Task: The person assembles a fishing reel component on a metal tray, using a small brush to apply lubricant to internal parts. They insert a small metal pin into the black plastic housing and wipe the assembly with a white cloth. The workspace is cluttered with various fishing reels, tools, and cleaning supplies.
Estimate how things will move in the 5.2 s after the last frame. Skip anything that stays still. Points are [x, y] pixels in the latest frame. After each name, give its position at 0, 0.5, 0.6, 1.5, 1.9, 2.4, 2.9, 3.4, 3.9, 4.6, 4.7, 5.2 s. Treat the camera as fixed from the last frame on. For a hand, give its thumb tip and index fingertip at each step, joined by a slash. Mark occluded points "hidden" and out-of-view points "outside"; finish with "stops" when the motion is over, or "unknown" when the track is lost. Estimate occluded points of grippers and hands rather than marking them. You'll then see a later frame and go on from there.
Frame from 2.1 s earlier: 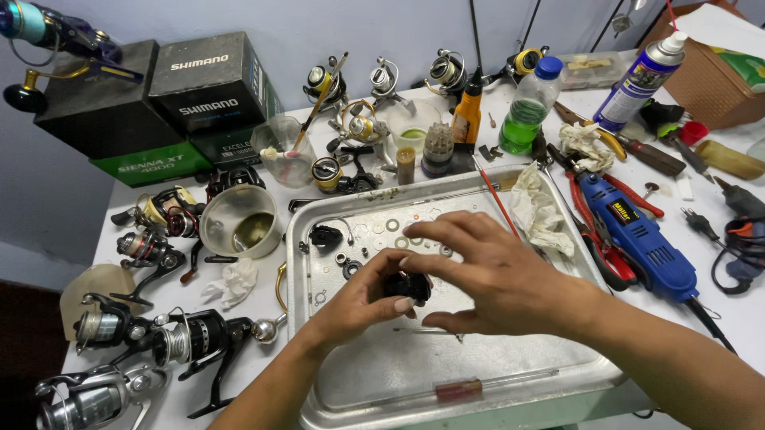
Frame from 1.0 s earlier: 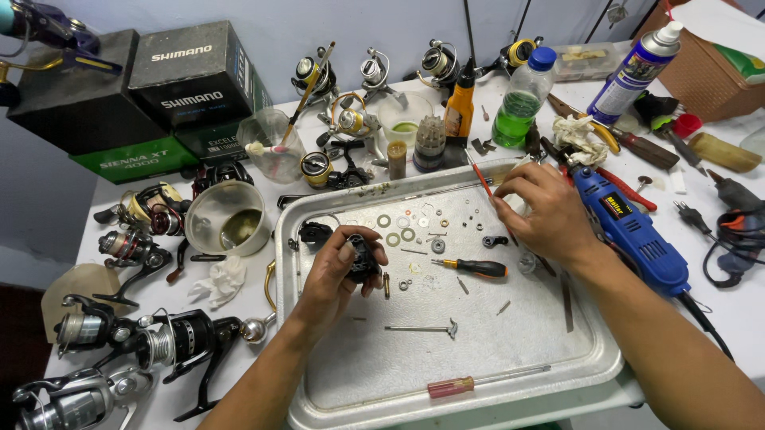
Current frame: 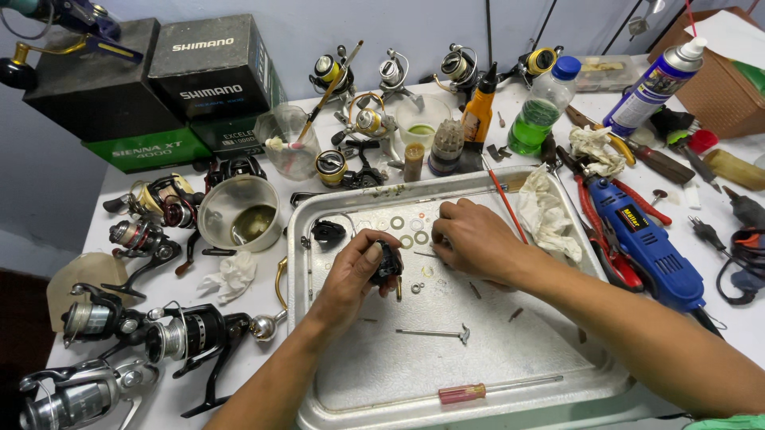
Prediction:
black plastic reel housing: [384, 263] [385, 271] [386, 271] [373, 259] [341, 253] [292, 240] [311, 245] [330, 249] [348, 255] [364, 265] stops
metal tweezers: [560, 269] [560, 269] [560, 269] [560, 269] [560, 269] [559, 269] [559, 270] [566, 230] [461, 233] [453, 234] stops
left hand: [376, 246]/[398, 244] [387, 249]/[400, 253] [388, 248]/[401, 252] [362, 233]/[388, 241] [294, 227]/[358, 233] [232, 222]/[304, 217] [259, 222]/[324, 228] [287, 219]/[346, 236] [310, 221]/[366, 242] [334, 233]/[383, 254] [336, 234]/[383, 255] [342, 236]/[385, 256]
right hand: [437, 249]/[441, 239] [439, 251]/[441, 241] [447, 247]/[448, 233] [523, 219]/[523, 216] [548, 197]/[550, 195] [502, 238]/[497, 217] [546, 258]/[558, 251] [562, 238]/[571, 239] [471, 237]/[465, 225] [452, 242]/[455, 233] stops

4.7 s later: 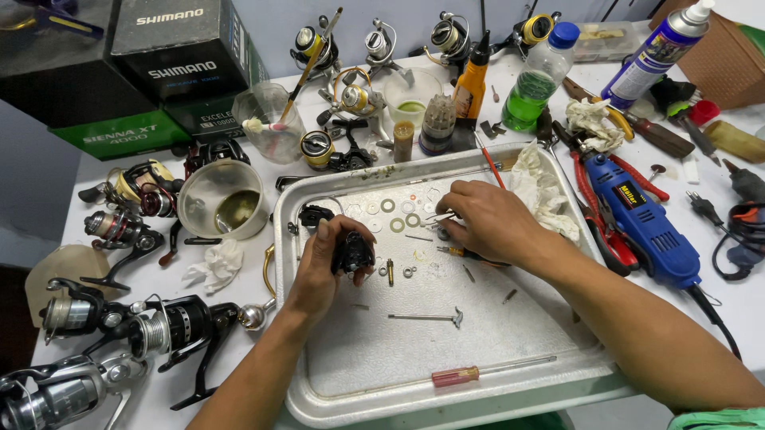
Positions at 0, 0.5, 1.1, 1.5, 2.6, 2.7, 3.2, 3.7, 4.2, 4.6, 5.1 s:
black plastic reel housing: [353, 253] [354, 255] [359, 258] [363, 261] stops
metal tweezers: [445, 216] [442, 218] [437, 218] [438, 223] [447, 214] [447, 213] [447, 213] [446, 211] [482, 184] [442, 208] [427, 209]
left hand: [321, 220]/[373, 241] [327, 223]/[374, 242] [343, 235]/[379, 245] [391, 277]/[385, 242] [391, 283]/[382, 247] [393, 286]/[384, 249] [392, 284]/[384, 249] [392, 280]/[386, 247] [402, 286]/[386, 254] [400, 281]/[384, 250] [399, 284]/[393, 256]
right hand: [444, 225]/[447, 215] [441, 226]/[445, 217] [435, 222]/[438, 217] [432, 226]/[431, 221] [447, 221]/[449, 212] [447, 220]/[448, 212] [448, 222]/[448, 212] [449, 217]/[447, 207] [483, 195]/[480, 178] [439, 226]/[443, 209] [430, 223]/[436, 212]

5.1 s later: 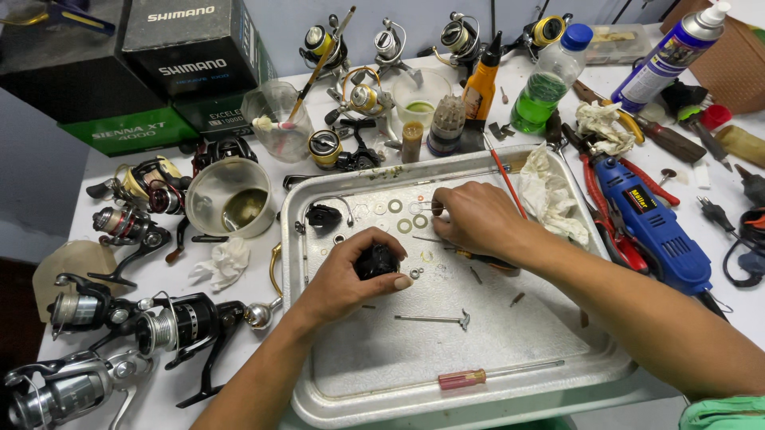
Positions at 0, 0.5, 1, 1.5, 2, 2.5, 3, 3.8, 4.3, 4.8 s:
black plastic reel housing: [377, 260] [369, 257] [369, 259] [366, 259] [344, 238] [348, 241] [360, 252] [353, 248] [356, 249] [359, 254]
metal tweezers: [435, 209] [447, 246] [442, 242] [439, 240] [443, 192] [441, 198] [423, 222] [421, 235] [422, 243] [422, 250]
tiny metal reel part: hidden [421, 252] [412, 255] [409, 251] [373, 223] [380, 231] [402, 225] [394, 233] [394, 243] [395, 250]
left hand: [407, 283]/[401, 255] [400, 262]/[405, 254] [409, 265]/[409, 252] [405, 258]/[402, 243] [370, 232]/[372, 219] [378, 239]/[379, 225] [398, 251]/[398, 227] [390, 241]/[392, 228] [390, 247]/[394, 237] [397, 258]/[400, 243]
right hand: [438, 223]/[444, 212] [426, 255]/[420, 243] [421, 255]/[418, 250] [413, 254]/[414, 250] [444, 198]/[445, 199] [446, 218]/[449, 207] [406, 227]/[404, 219] [401, 232]/[395, 229] [400, 245]/[391, 241] [401, 250]/[392, 249]

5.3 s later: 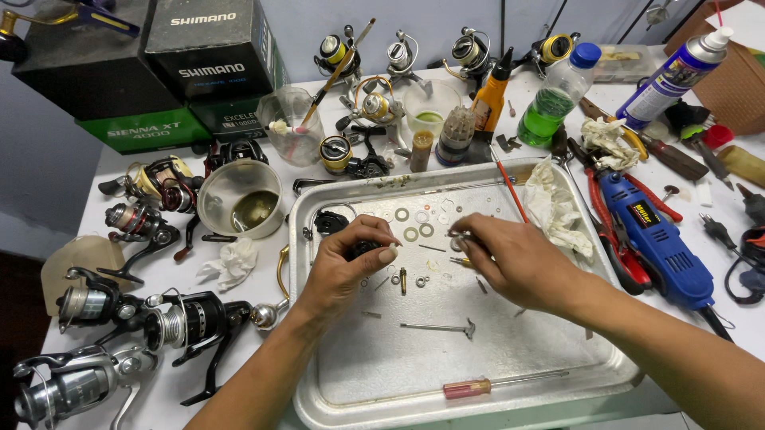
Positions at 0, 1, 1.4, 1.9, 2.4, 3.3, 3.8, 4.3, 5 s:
metal tweezers: [461, 235] [515, 321] stops
thin red-handled brush: [512, 191] [511, 191] [526, 169] [558, 67] [491, 127] [515, 179] [501, 206] [509, 214] [473, 299]
tiny metal reel part: [393, 246] [396, 252] [391, 252] [386, 259] [384, 258] [383, 256] [383, 257] [385, 256] [357, 241]
left hand: [395, 253]/[393, 240] [396, 259]/[394, 248] [390, 259]/[389, 249] [380, 268]/[382, 253] [380, 260]/[380, 252] [378, 261]/[378, 251] [379, 263]/[378, 253] [380, 262]/[379, 254] [356, 245]/[367, 239]
right hand: [463, 243]/[455, 232] [502, 190]/[518, 190] [514, 167]/[520, 161] [525, 88]/[520, 81] [456, 138]/[444, 132] [464, 199]/[447, 202] [444, 227]/[423, 225] [450, 234]/[429, 229] [424, 283]/[407, 285]

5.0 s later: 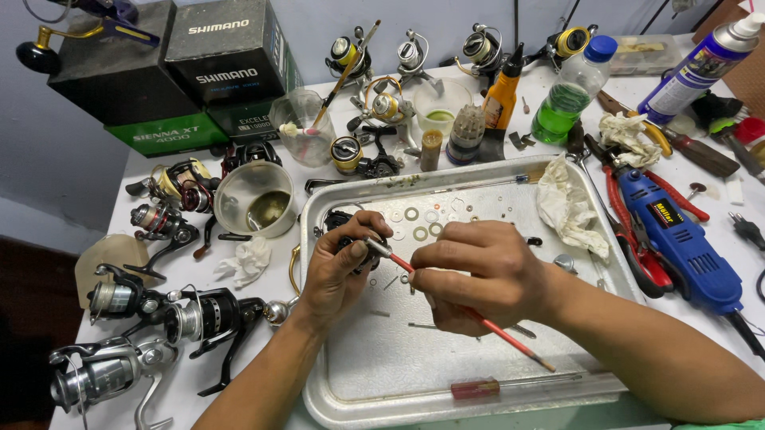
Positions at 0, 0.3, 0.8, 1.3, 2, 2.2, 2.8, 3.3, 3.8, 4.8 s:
thin red-handled brush: [459, 302] [449, 306] [451, 307] [469, 304] [499, 239] [484, 267] [457, 299] [482, 271] [520, 249] [489, 135]
tiny metal reel part: [365, 241] [363, 239] [362, 239] [365, 239] [378, 248] [378, 248] [369, 243] [372, 243] [371, 243] [384, 253]
left hand: [364, 245]/[375, 239] [358, 242]/[372, 237] [358, 242]/[368, 236] [360, 243]/[369, 236] [371, 255]/[378, 248] [371, 254]/[376, 246] [365, 247]/[371, 243] [367, 248]/[373, 245] [366, 248]/[372, 243] [381, 258]/[380, 252]
right hand: [426, 284]/[408, 286] [428, 287]/[406, 290] [427, 291]/[407, 292] [443, 290]/[420, 295] [459, 236]/[437, 237] [439, 261]/[424, 260] [434, 285]/[409, 286] [446, 261]/[425, 261] [471, 238]/[453, 232] [462, 142]/[454, 137]

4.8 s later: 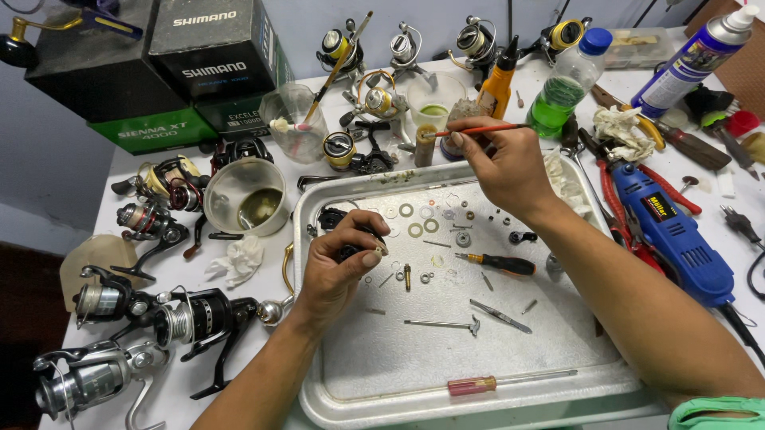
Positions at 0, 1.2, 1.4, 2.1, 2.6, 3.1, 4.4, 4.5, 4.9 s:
thin red-handled brush: [484, 129] [458, 269] [462, 270] [496, 204] [501, 204] [496, 206] [438, 288] [435, 290] [428, 293]
tiny metal reel part: [379, 251] [355, 233] [355, 234] [395, 264] [396, 266] [390, 264] [361, 237] stops
left hand: [376, 255]/[375, 249] [352, 237]/[357, 232] [353, 238]/[360, 234] [397, 276]/[394, 262] [395, 273]/[393, 262] [388, 270]/[387, 261] [359, 241]/[360, 237] stops
right hand: [457, 137]/[448, 132] [416, 257]/[419, 263] [417, 259]/[423, 268] [454, 212]/[443, 224] [461, 215]/[451, 229] [455, 215]/[443, 231] [421, 276]/[393, 279] [419, 277]/[393, 281] [413, 279]/[390, 281]

